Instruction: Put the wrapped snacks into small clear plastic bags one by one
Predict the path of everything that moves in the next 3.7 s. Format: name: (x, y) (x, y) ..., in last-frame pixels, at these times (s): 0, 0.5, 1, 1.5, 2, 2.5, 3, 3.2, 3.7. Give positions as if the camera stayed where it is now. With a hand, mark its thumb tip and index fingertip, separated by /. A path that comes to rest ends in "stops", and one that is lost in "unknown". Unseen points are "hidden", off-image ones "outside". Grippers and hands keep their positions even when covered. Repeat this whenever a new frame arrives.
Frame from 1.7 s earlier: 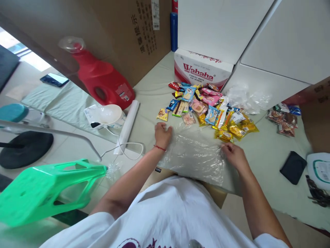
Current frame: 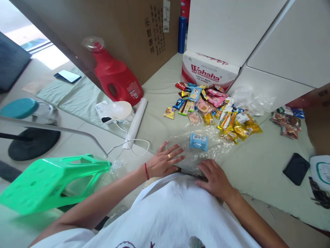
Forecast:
clear plastic wrap: (200, 152) (200, 150) (195, 148) (196, 149) (196, 137) (189, 138) (194, 145) (199, 145) (207, 142)
left hand: (177, 166)/(184, 155) (183, 156)/(186, 153) (179, 147)/(181, 137) (172, 152)/(173, 154) (173, 122)/(176, 120) (194, 150)/(198, 146) (167, 129)/(169, 130) (185, 143)/(181, 146) (197, 146)/(202, 147)
right hand: (198, 174)/(198, 165) (204, 153)/(200, 142) (197, 152)/(199, 140) (212, 166)/(207, 166) (208, 130)/(206, 125) (201, 139)/(201, 142) (199, 157)/(190, 151) (201, 157)/(190, 150) (215, 140)/(214, 133)

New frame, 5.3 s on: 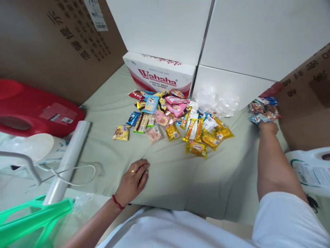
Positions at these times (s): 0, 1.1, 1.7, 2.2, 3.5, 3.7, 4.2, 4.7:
clear plastic wrap: (263, 118) (257, 124) stops
light blue snack packet: (262, 118) (256, 124) stops
clear plastic wrap: hidden (150, 166) (143, 174) (150, 167) (163, 183) (162, 182) (157, 183) (161, 184)
left hand: (146, 172)/(151, 166) (141, 170)/(144, 165) (140, 169)/(143, 166) (138, 162)/(139, 164) (145, 182)/(148, 172) (147, 179)/(143, 174) (151, 192)/(149, 175) (133, 184)/(133, 183)
right hand: (261, 118)/(264, 116) (157, 166)/(167, 164) (150, 169)/(145, 170) (180, 177)/(174, 175) (187, 173)/(192, 172) (191, 170)/(196, 172) (161, 174)/(165, 178) (181, 168)/(186, 168)

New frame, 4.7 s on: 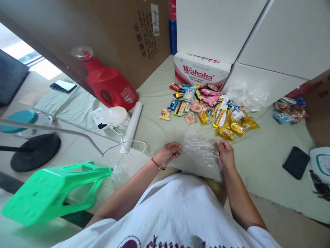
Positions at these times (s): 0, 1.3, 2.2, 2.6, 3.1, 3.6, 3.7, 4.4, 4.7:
clear plastic wrap: (200, 150) (196, 150) (195, 145) (195, 150) (198, 152) (195, 153) (196, 154) (195, 151) (193, 151)
yellow snack packet: (205, 118) (205, 118) (205, 118) (205, 118) (204, 117) (192, 145) (194, 146) stops
left hand: (182, 146)/(178, 148) (173, 131)/(172, 138) (171, 155)/(176, 155) (188, 140)/(191, 133) (186, 147)/(187, 134) (185, 146)/(187, 134) (184, 145)/(186, 133) (174, 169)/(181, 161) (172, 160)/(177, 160)
right hand: (217, 140)/(219, 143) (224, 142)/(226, 142) (219, 134)/(221, 134) (207, 167)/(201, 161) (205, 121)/(208, 117) (199, 149)/(193, 141) (198, 150)/(193, 142) (207, 175)/(204, 161) (214, 169)/(209, 167)

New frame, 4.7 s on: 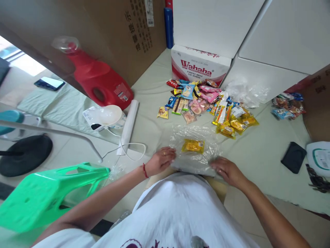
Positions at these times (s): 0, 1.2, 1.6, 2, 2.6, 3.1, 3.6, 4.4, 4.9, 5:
clear plastic wrap: (193, 149) (200, 140) (189, 142) (194, 142) (196, 143) (196, 143) (198, 144) (200, 146) stops
yellow snack packet: (193, 146) (195, 145) (190, 148) (192, 149) (198, 150) (198, 149) (196, 150) (199, 152) stops
yellow snack packet: (226, 131) (227, 129) (194, 145) (197, 146) (199, 147) (199, 147) (197, 147) (201, 149) stops
left hand: (172, 159)/(177, 159) (188, 149)/(188, 150) (187, 167)/(192, 167) (187, 140)/(189, 143) (190, 143)/(192, 143) (189, 144)/(193, 145) (190, 146)/(193, 147) (192, 148)/(195, 148) stops
right hand: (215, 167)/(209, 166) (227, 132)/(228, 125) (196, 148)/(190, 138) (201, 149)/(196, 141) (198, 148)/(197, 149) (197, 150)/(197, 151) (199, 155)/(201, 154) (214, 158)/(217, 161) (208, 152)/(213, 155) (206, 150)/(215, 154)

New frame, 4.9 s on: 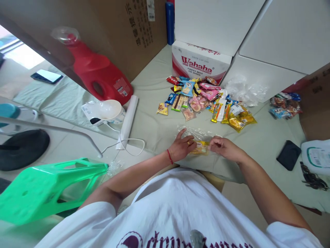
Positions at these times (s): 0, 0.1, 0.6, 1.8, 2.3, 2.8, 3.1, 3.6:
clear plastic wrap: (200, 143) (199, 143) (202, 144) (187, 149) (184, 148) (185, 148) (190, 146) (190, 146)
yellow snack packet: (198, 149) (198, 150) (198, 150) (187, 150) (187, 150) (186, 149) (190, 147) (191, 147)
yellow snack packet: (201, 146) (200, 146) (201, 147) (189, 148) (188, 147) (187, 147) (191, 145) (193, 145)
left hand: (192, 145)/(195, 146) (192, 144)/(194, 145) (193, 143)/(191, 142) (176, 139)/(175, 138) (171, 140)/(164, 141) (175, 144)/(173, 146) (186, 141)/(184, 146) (191, 146)/(184, 147)
right hand: (206, 148)/(211, 152) (205, 147)/(213, 151) (199, 132)/(200, 128) (190, 154)/(192, 156) (194, 154)/(189, 154) (196, 153)/(187, 154) (194, 153)/(186, 155) (197, 156)/(188, 156)

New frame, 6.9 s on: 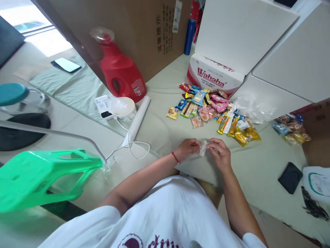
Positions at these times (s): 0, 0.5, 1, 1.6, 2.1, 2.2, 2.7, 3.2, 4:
clear plastic wrap: (203, 147) (205, 148) (205, 155) (209, 150) (205, 152) (205, 149) (197, 150) (203, 148) (198, 148)
left hand: (204, 145)/(199, 146) (198, 137)/(192, 139) (197, 138)/(193, 139) (208, 155)/(204, 154) (198, 143)/(195, 148) (191, 140)/(187, 145) (183, 150)/(181, 151) (185, 137)/(180, 132) (177, 135)/(177, 136)
right hand: (210, 147)/(208, 146) (224, 152)/(220, 151) (218, 147)/(217, 151) (220, 146)/(213, 145) (216, 152)/(215, 153) (225, 153)/(224, 154) (215, 144)/(211, 141) (189, 149)/(185, 152) (216, 156)/(214, 160)

